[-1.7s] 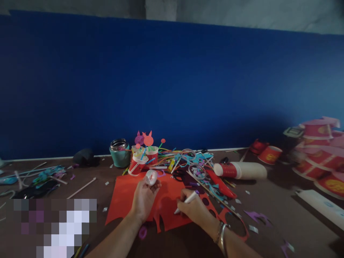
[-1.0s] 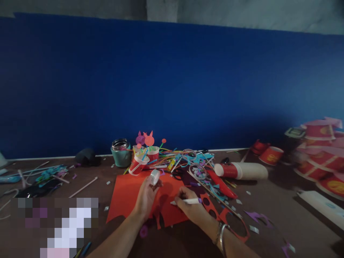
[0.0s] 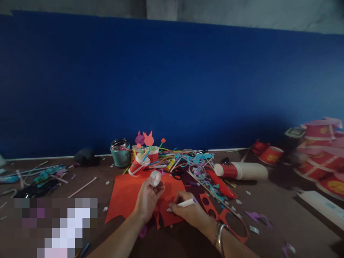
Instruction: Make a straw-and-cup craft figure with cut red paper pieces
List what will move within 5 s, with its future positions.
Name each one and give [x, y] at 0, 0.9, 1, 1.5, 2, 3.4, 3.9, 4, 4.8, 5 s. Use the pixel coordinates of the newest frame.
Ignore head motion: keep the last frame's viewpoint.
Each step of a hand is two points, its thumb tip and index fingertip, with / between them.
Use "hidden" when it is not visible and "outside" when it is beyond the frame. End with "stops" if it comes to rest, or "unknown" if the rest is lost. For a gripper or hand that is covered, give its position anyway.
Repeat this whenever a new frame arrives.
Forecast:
white marker with purple end: [183, 204] [185, 203] [185, 203] [184, 205] [184, 200] [188, 198] [189, 199] [188, 200] [186, 203] [186, 204]
right hand: [171, 205]/[176, 207] [174, 202]/[180, 205] [174, 202]/[180, 205] [173, 204]/[179, 207] [173, 198]/[178, 203] [180, 198]/[185, 201] [180, 201]/[184, 202] [180, 202]/[183, 203] [174, 202]/[179, 204] [175, 202]/[180, 205]

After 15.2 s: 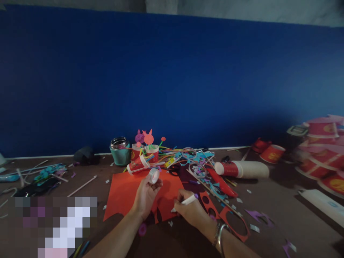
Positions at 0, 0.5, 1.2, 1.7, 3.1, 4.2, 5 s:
white marker with purple end: [185, 202] [187, 200] [184, 203] [184, 203] [186, 200] [187, 200] [205, 178]
small tape roll: [153, 176] [153, 175] [153, 175] [153, 176] [153, 175] [153, 176] [165, 184]
left hand: [150, 176]/[156, 177] [150, 176]/[157, 176] [150, 176]/[157, 176] [150, 176]/[157, 176] [150, 176]/[157, 177] [150, 175]/[156, 176] [167, 191]/[161, 177]
right hand: [175, 202]/[179, 205] [175, 199]/[180, 203] [173, 202]/[179, 206] [171, 202]/[178, 206] [175, 200]/[180, 203] [176, 198]/[181, 201] [198, 172]/[194, 171]

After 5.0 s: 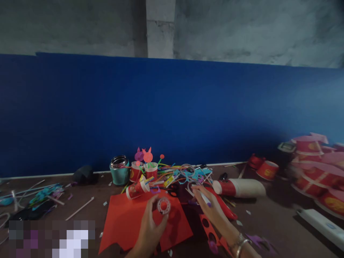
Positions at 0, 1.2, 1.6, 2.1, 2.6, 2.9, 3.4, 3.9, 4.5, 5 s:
white marker with purple end: [204, 198] [184, 200] [181, 207] [186, 209] [183, 208] [184, 206] [188, 199] [190, 204] [194, 211] [194, 211]
small tape roll: [164, 206] [157, 204] [157, 204] [157, 204] [157, 204] [157, 204] [156, 202] [153, 201] [150, 199] [150, 199]
black scissors: [174, 189] [174, 189] [174, 189] [174, 189] [174, 189] [174, 189] [174, 189] [171, 189] [188, 197] [210, 224]
purple marker cap: hidden [164, 208] [164, 212] [163, 211] [167, 217] [168, 217] [174, 211] [185, 216] [198, 221] [198, 221]
left hand: [166, 213]/[159, 197] [163, 212]/[165, 207] [164, 216]/[166, 211] [164, 213]/[167, 207] [167, 221]/[170, 216] [166, 220]/[171, 218] [161, 220]/[164, 203] [152, 208]/[158, 199] [173, 252]/[174, 248] [174, 247]/[169, 236]
right hand: [196, 191]/[192, 190] [176, 197]/[172, 194] [169, 208]/[168, 203] [179, 203]/[174, 205] [175, 201]/[178, 213] [175, 201]/[178, 213] [182, 191]/[181, 202] [177, 191]/[171, 188] [194, 204]/[185, 200] [212, 228]/[208, 228]

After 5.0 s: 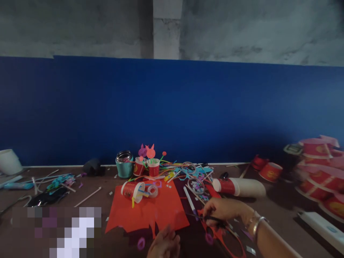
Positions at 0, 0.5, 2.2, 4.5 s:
black scissors: [207, 219] [209, 215] [182, 204] hidden
right hand: [209, 222]/[206, 222] [204, 218]/[202, 218] [187, 205]/[183, 207] unknown

